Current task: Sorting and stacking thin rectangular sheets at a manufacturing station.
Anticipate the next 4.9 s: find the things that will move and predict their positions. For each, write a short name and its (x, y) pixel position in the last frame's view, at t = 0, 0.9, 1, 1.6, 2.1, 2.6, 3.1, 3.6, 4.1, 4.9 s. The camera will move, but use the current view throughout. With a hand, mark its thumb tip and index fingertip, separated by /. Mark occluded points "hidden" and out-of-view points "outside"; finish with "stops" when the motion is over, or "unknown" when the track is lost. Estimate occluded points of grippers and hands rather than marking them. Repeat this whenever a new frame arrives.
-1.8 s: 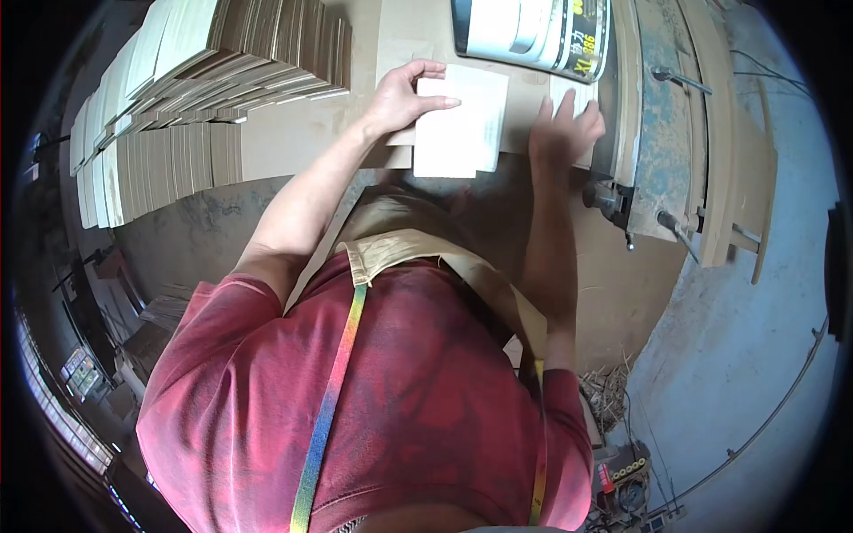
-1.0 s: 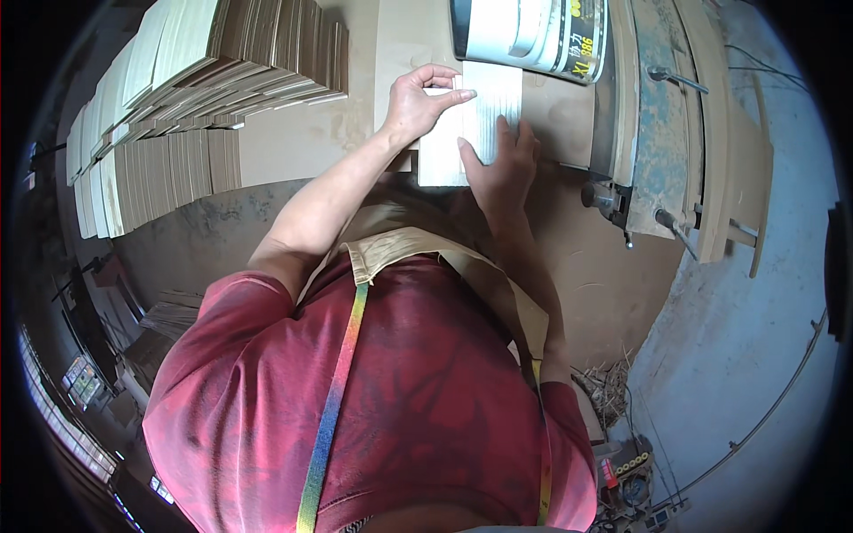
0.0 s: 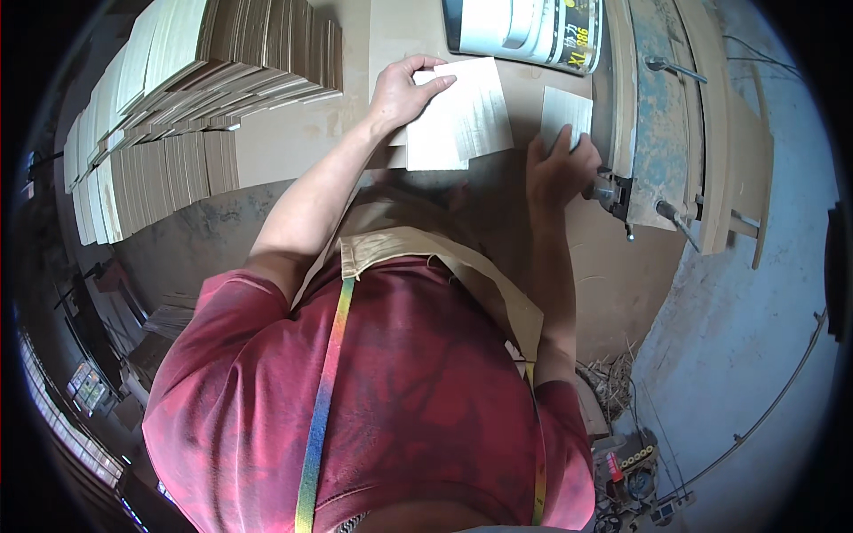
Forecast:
stack of thin pale wooden sheets: (444, 120) (457, 112) (462, 109) (462, 116) (460, 122) (462, 124) (449, 123) (466, 121) (484, 123) hidden
thin pale wooden sheet: hidden hidden hidden (561, 120) (568, 78) hidden hidden hidden hidden hidden
thin pale wooden sheet: hidden hidden hidden hidden (500, 115) (569, 96) hidden hidden hidden hidden
left hand: (452, 82)/(440, 72) (448, 72)/(438, 75) (448, 76)/(447, 71) (450, 92)/(451, 74) (459, 88)/(455, 76) (470, 91)/(460, 85) (442, 84)/(441, 81) (456, 80)/(450, 76) (469, 92)/(465, 86) (373, 124)/(378, 123)
right hand: (543, 138)/(565, 128) (538, 129)/(561, 112) (546, 99)/(566, 87) (535, 141)/(560, 126) (490, 140)/(513, 116) (538, 89)/(563, 75) (541, 112)/(560, 95) (488, 139)/(514, 116) (483, 132)/(501, 106) (505, 96)/(510, 70)

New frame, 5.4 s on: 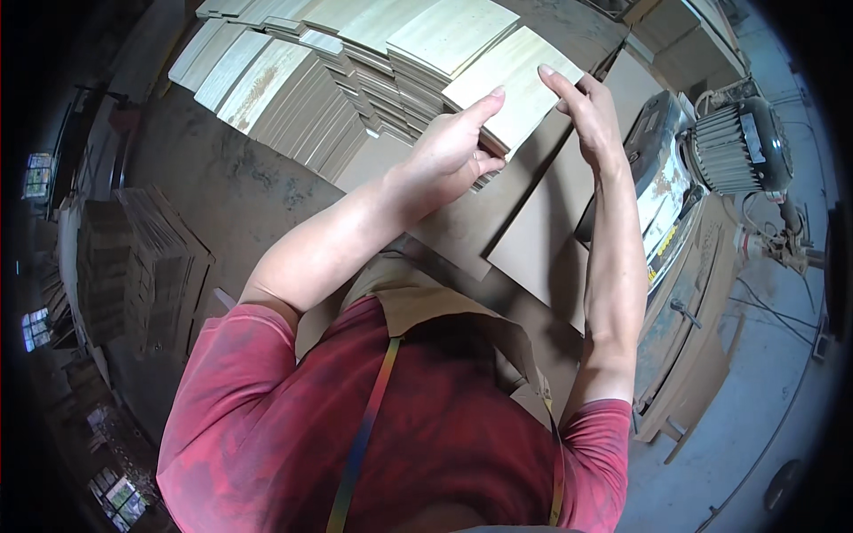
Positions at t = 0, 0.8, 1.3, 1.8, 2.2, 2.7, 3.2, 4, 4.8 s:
stack of thin pale wooden sheets: (513, 91) (498, 241) (517, 244) (547, 276) (535, 275) (499, 238) (507, 240) (510, 248) (515, 237)
thin pale wooden sheet: hidden hidden hidden hidden (569, 315) (580, 286) hidden hidden hidden
left hand: (494, 101)/(506, 117) (455, 207)/(472, 181) (527, 229)/(513, 189) (548, 260)/(545, 228) (527, 266)/(546, 248) (511, 214)/(518, 197) (521, 209)/(526, 198) (520, 221)/(528, 207) (534, 209)/(533, 187)
right hand: (537, 75)/(545, 81) (542, 246)/(540, 219) (505, 267)/(552, 258) (523, 296)/(559, 283) (540, 331)/(568, 323) (562, 281)/(581, 275) (524, 287)/(559, 285) (533, 305)/(570, 307) (564, 248)/(591, 244)

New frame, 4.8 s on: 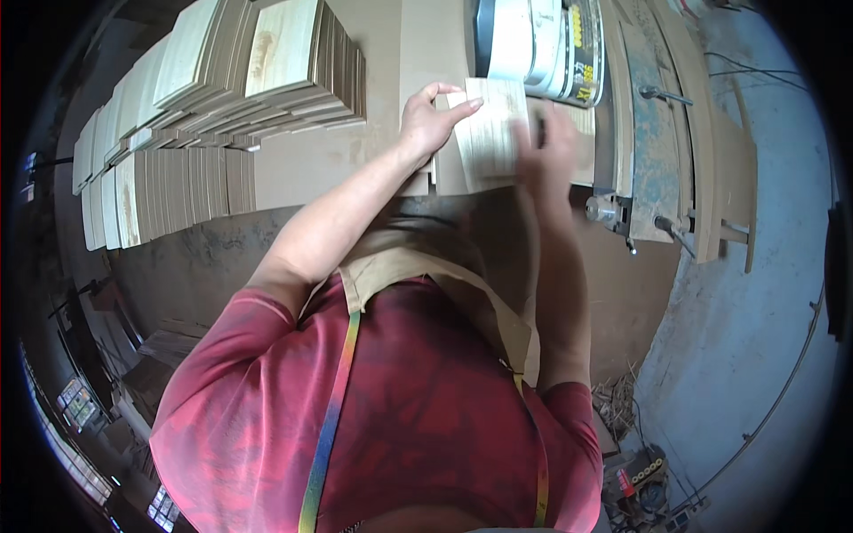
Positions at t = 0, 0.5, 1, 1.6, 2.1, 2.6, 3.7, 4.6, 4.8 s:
stack of thin pale wooden sheets: (469, 144) (464, 151) (463, 153) (463, 157) (449, 155) (455, 161) (466, 156) (456, 161) (457, 157)
thin pale wooden sheet: hidden (487, 139) (559, 163) (578, 122) hidden hidden hidden hidden hidden
thin pale wooden sheet: hidden hidden hidden (504, 144) (569, 146) (575, 121) hidden hidden hidden
thin pale wooden sheet: hidden hidden hidden hidden hidden hidden hidden (518, 154) (570, 158)
left hand: (465, 108)/(451, 90) (459, 117)/(456, 104) (460, 122)/(451, 106) (468, 117)/(462, 109) (438, 123)/(442, 106) (464, 126)/(453, 106) (448, 99)/(452, 103) (459, 128)/(448, 106) (445, 142)/(449, 116)
right hand: (518, 123)/(541, 102) (547, 148)/(571, 138) (532, 182)/(561, 164) (518, 169)/(532, 160) (542, 171)/(560, 155) (465, 170)/(502, 136) (456, 189)/(484, 156) (493, 175)/(530, 150) (544, 174)/(570, 159)

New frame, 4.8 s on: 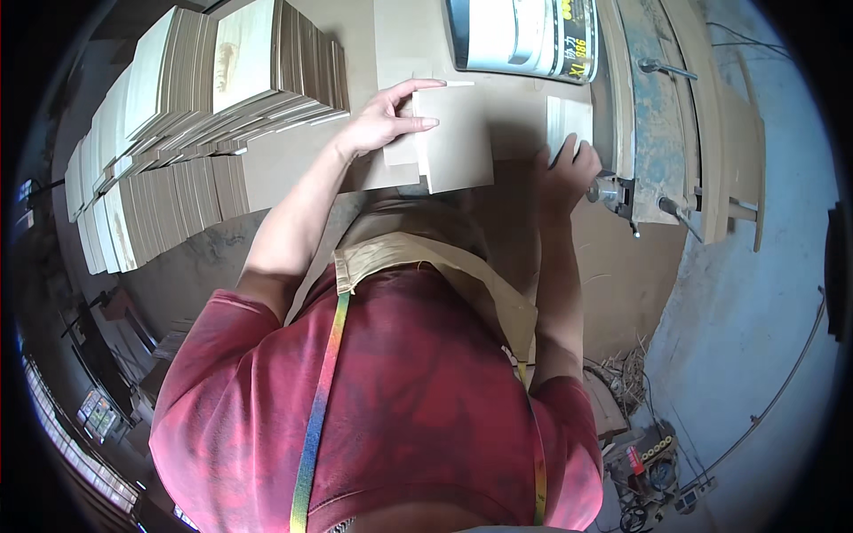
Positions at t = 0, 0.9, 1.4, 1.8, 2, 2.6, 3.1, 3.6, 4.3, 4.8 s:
thin pale wooden sheet: hidden hidden hidden hidden hidden (485, 134) (569, 128) hidden hidden hidden
left hand: (437, 123)/(441, 95) (434, 127)/(437, 97) (464, 110)/(446, 87) (455, 116)/(446, 95) (460, 111)/(450, 92) (431, 90)/(448, 75) (438, 126)/(442, 90) (453, 114)/(446, 91) (424, 132)/(425, 93) (451, 118)/(431, 106)
right hand: (543, 149)/(569, 132) (539, 144)/(558, 132) (490, 134)/(518, 108) (543, 154)/(567, 137) (545, 105)/(567, 93) (459, 162)/(485, 135) (545, 146)/(565, 137) (472, 158)/(512, 133) (484, 177)/(520, 134) (515, 118)/(536, 100)

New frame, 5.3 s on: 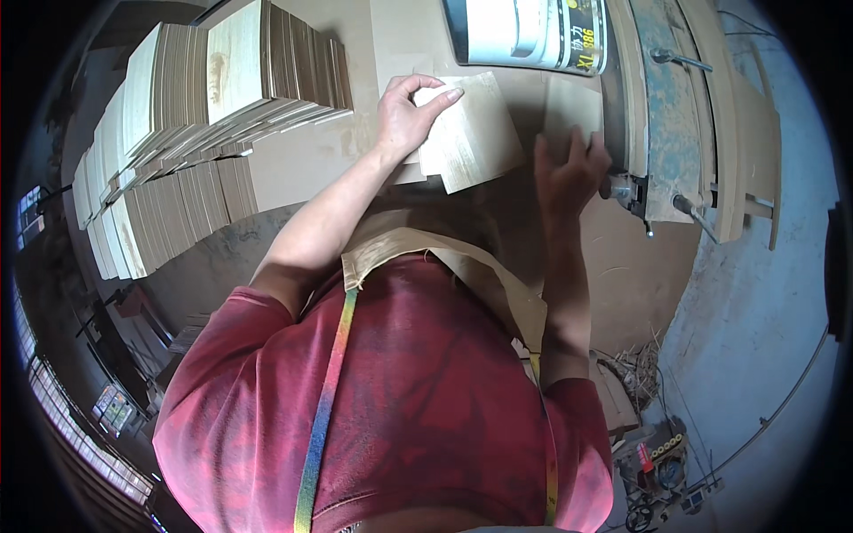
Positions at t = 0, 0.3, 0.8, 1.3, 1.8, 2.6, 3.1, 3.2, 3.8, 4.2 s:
thin pale wooden sheet: (572, 116) (574, 95) hidden hidden hidden hidden hidden hidden hidden hidden
thin pale wooden sheet: hidden hidden hidden hidden hidden (485, 114) (583, 103) (581, 88) hidden hidden
thin pale wooden sheet: hidden hidden hidden hidden hidden hidden hidden hidden (477, 116) (584, 101)
left hand: (459, 101)/(438, 95) (457, 101)/(441, 87) (451, 110)/(441, 94) (452, 111)/(439, 86) (466, 116)/(450, 89) (454, 100)/(433, 73) (456, 99)/(440, 77) (455, 96)/(435, 79) (433, 76)/(448, 68) (458, 103)/(447, 72)
right hand: (537, 140)/(569, 124) (529, 90)/(558, 75) (546, 108)/(569, 93) (519, 168)/(543, 143) (478, 147)/(499, 119) (470, 143)/(493, 116) (547, 89)/(572, 77) (488, 130)/(504, 102) (468, 156)/(485, 129) (561, 95)/(578, 84)

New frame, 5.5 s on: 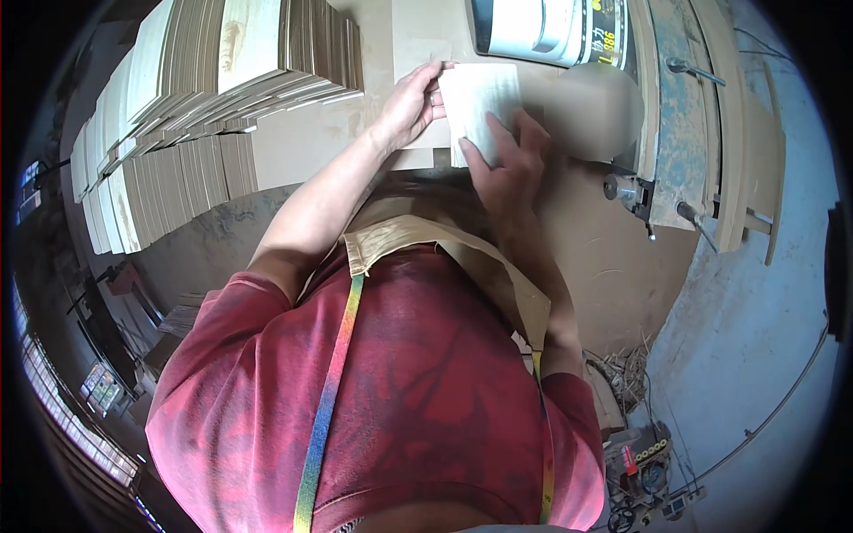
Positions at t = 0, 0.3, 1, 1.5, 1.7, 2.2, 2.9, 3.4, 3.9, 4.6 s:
stack of wooden sheets with a brown stain: (251, 39) (251, 39) (251, 39) (251, 39) (251, 39) (251, 39) (251, 39) (284, 52) (348, 79) (477, 123)
thin pale wooden sheet: hidden hidden hidden (549, 141) (584, 107) hidden hidden hidden hidden hidden
left hand: (447, 79)/(456, 67) (463, 101)/(461, 81) (450, 90)/(447, 84) (446, 91)/(442, 88) (448, 92)/(446, 91) (528, 121)/(527, 116) (401, 106)/(413, 99) (408, 87)/(424, 71) (416, 129)/(430, 113) (505, 101)/(491, 73)
right hand: (467, 149)/(489, 124) (565, 118)/(581, 106) (564, 127)/(584, 110) (524, 159)/(547, 137) (559, 114)/(576, 99) (542, 154)/(560, 135) outside (439, 25)/(443, 19) (483, 57)/(474, 46) (534, 109)/(545, 95)

